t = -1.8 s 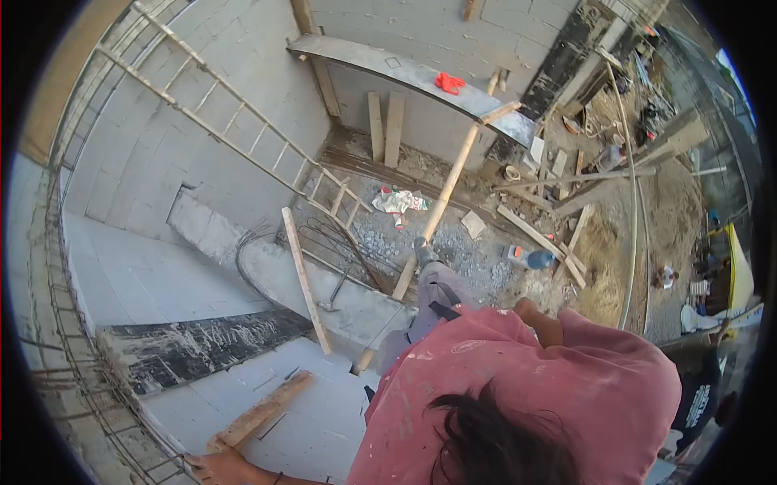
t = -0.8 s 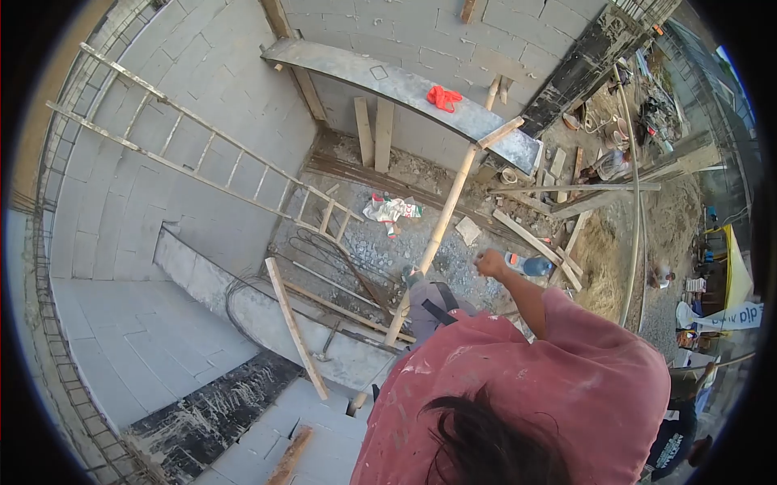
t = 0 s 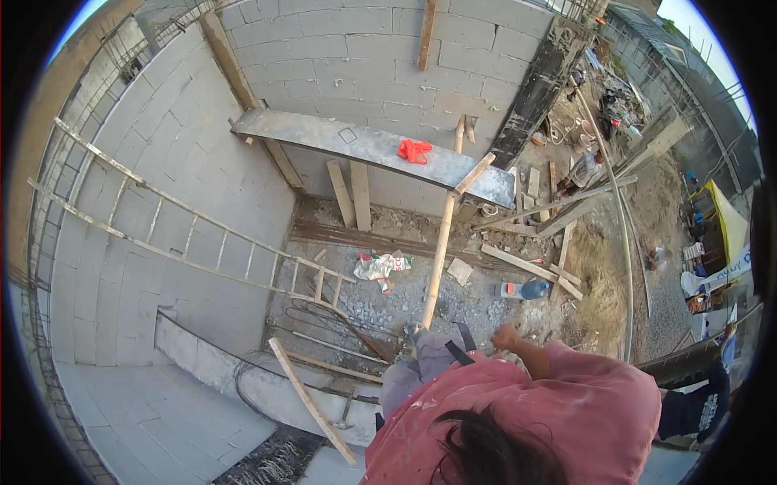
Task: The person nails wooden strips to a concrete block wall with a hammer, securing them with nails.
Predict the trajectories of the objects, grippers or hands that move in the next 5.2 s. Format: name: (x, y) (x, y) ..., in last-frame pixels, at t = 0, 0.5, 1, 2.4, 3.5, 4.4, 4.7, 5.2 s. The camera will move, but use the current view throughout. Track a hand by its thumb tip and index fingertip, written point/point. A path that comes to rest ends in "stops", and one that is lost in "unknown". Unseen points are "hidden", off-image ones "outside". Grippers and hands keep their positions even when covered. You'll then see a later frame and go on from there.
left hand: (317, 430)/(290, 447) (302, 454)/(278, 470) (280, 454)/(268, 476) (389, 63)/(389, 66) (393, 93)/(395, 94) stops
right hand: (488, 340)/(496, 345) (485, 341)/(488, 343) (526, 183)/(530, 184) (433, 109)/(432, 111) (420, 150)/(421, 152) (418, 152)/(418, 154) (421, 152)/(421, 153) (427, 150)/(426, 153)

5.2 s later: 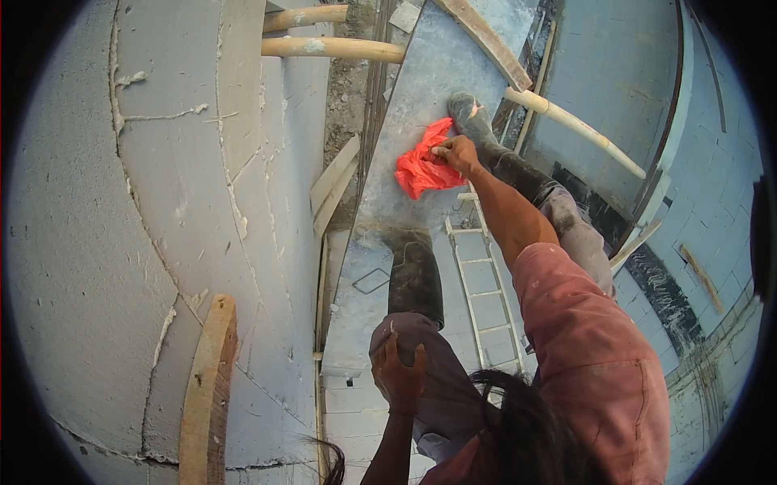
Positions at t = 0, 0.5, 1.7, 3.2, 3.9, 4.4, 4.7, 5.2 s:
short wooden plank: (481, 36) (481, 36) (481, 36) (481, 36) (464, 29) (461, 12) outside (484, 4)
handful of nails: hidden hidden hidden (389, 174) (446, 249) (417, 272) (429, 284) (471, 328)
left hand: (421, 347)/(394, 332) (426, 345)/(401, 331) (433, 339)/(407, 328) (379, 169)/(394, 168) (449, 245)/(452, 238) (416, 265)/(419, 259) (416, 254)/(417, 250) (476, 212)/(478, 203)
right hand: (434, 151)/(438, 152) (449, 153)/(450, 147) (431, 138)/(430, 139) (447, 115)/(450, 119) (502, 45)/(509, 44) (489, 40)/(489, 10) (520, 19)/outside (549, 106)/(554, 85)

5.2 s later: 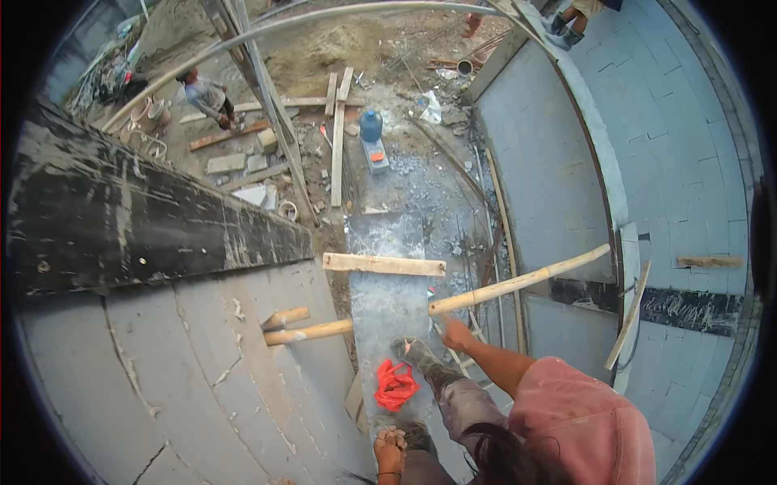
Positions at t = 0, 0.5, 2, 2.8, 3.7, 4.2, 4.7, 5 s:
handful of nails: (368, 481) outside hidden hidden (741, 178) (714, 233) hidden hidden
left hand: (390, 432)/(392, 427) outside (505, 290)/(505, 291) (555, 234)/(556, 234) (741, 179)/(740, 182) (715, 235)/(712, 236) (688, 244)/(686, 247) (688, 245)/(685, 246)
right hand: (442, 335)/(442, 315) (531, 431)/(531, 428) outside (659, 379)/(655, 380) (644, 348)/(640, 350) (672, 315)/(666, 322) (635, 289)/(633, 292) (623, 289)/(622, 294)

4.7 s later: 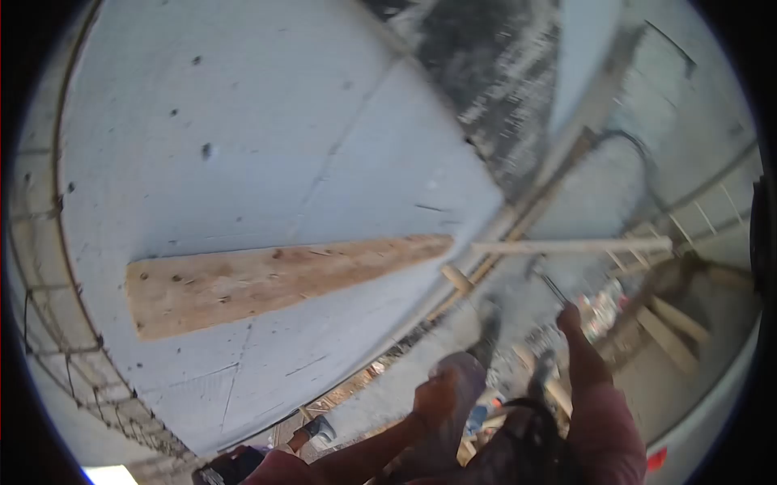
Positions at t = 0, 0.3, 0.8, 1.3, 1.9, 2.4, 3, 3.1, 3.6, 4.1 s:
claw hammer: (551, 285) (547, 282) (524, 307) (434, 269) (416, 256) (510, 423) (510, 333) (490, 359) (391, 346) (416, 341)
handful of nails: hidden hidden hidden (187, 359) hidden hidden (285, 404) (302, 421) (251, 387) (265, 382)
single steel nail: hidden hidden hidden hidden hidden hidden hidden (323, 358) (251, 378) (265, 366)
left hand: (450, 389)/(454, 375) (446, 377)/(447, 362) (442, 379)/(441, 368) (173, 341)/(221, 326) (133, 329)/(207, 337) outside (270, 393)/(302, 385) (274, 401)/(320, 392) (200, 333)/(265, 326) (213, 324)/(273, 311)
right hand: (560, 316)/(564, 309) (554, 291)/(560, 283) (529, 326)/(537, 326) (349, 420)/(367, 418) (322, 432)/(383, 417) outside (378, 445)/(395, 429) (312, 469)/(330, 453) (212, 444)/(227, 435) (216, 437)/(241, 433)

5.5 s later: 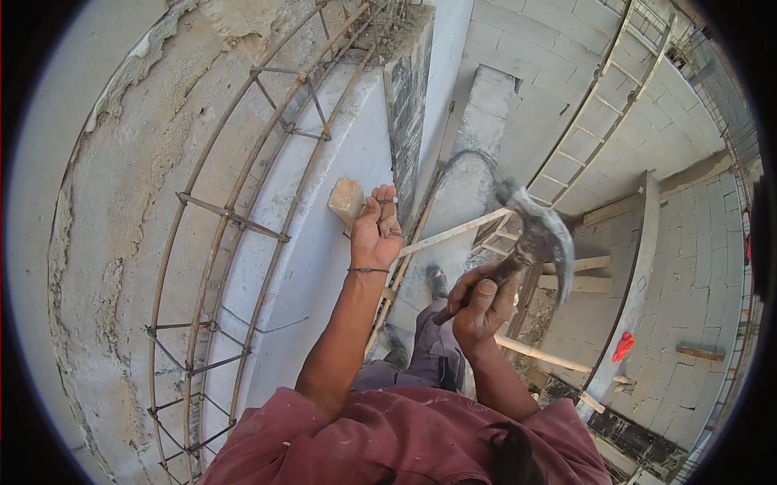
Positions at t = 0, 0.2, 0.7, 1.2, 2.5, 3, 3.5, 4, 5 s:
claw hammer: (520, 255) (448, 230) (528, 243) (478, 256) (456, 240) (495, 242) (567, 276) (600, 335) (517, 299)
left hand: (371, 196)/(376, 186) (371, 197)/(377, 188) (369, 198)/(374, 190) (366, 199)/(374, 188) (348, 196)/(350, 185) (346, 200)/(346, 191) (347, 200)/(350, 186) (346, 200)/(345, 190) (349, 200)/(343, 201)
right hand: (476, 276)/(468, 270) (449, 260)/(447, 264) (492, 261)/(480, 265) (469, 279)/(467, 291) (452, 268)/(445, 271) (483, 279)/(470, 283) (530, 294)/(513, 292) (562, 316)/(545, 308) (474, 305)/(461, 292)

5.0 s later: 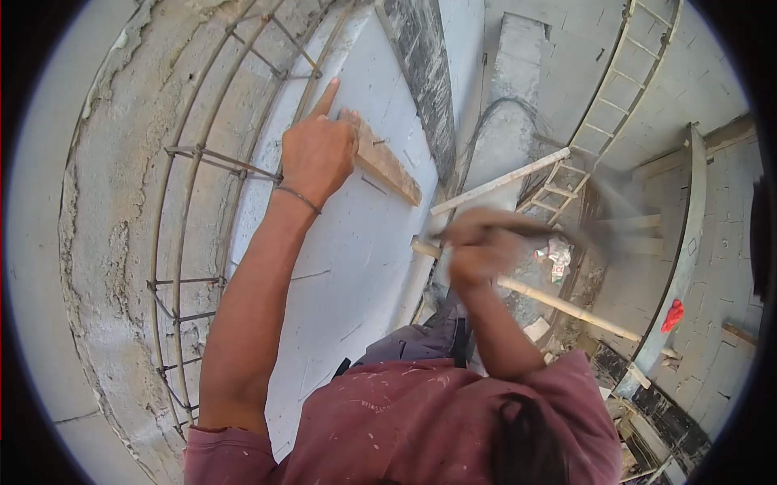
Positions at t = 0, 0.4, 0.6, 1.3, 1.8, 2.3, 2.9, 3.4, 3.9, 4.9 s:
claw hammer: (552, 233) (659, 297) (456, 176) (634, 274) (499, 201) (531, 277) (515, 232) (465, 126) (489, 201) (510, 329)
left hand: (349, 134)/(344, 136) (350, 129)/(344, 135) (351, 131)/(343, 139) (347, 134)/(346, 126) (349, 133)/(350, 123) (441, 221)/(447, 218) (385, 174)/(386, 155) (382, 171)/(384, 150) (384, 169)/(386, 149) (439, 237)/(446, 235)
right hand: (498, 240)/(482, 226) (607, 267)/(577, 223) (453, 209)/(447, 214) (547, 242)/(516, 222) (446, 217)/(437, 226) (525, 278)/(522, 286) (558, 332)/(555, 342) (462, 192)/(477, 190) (490, 240)/(508, 248) (504, 345)/(502, 352)

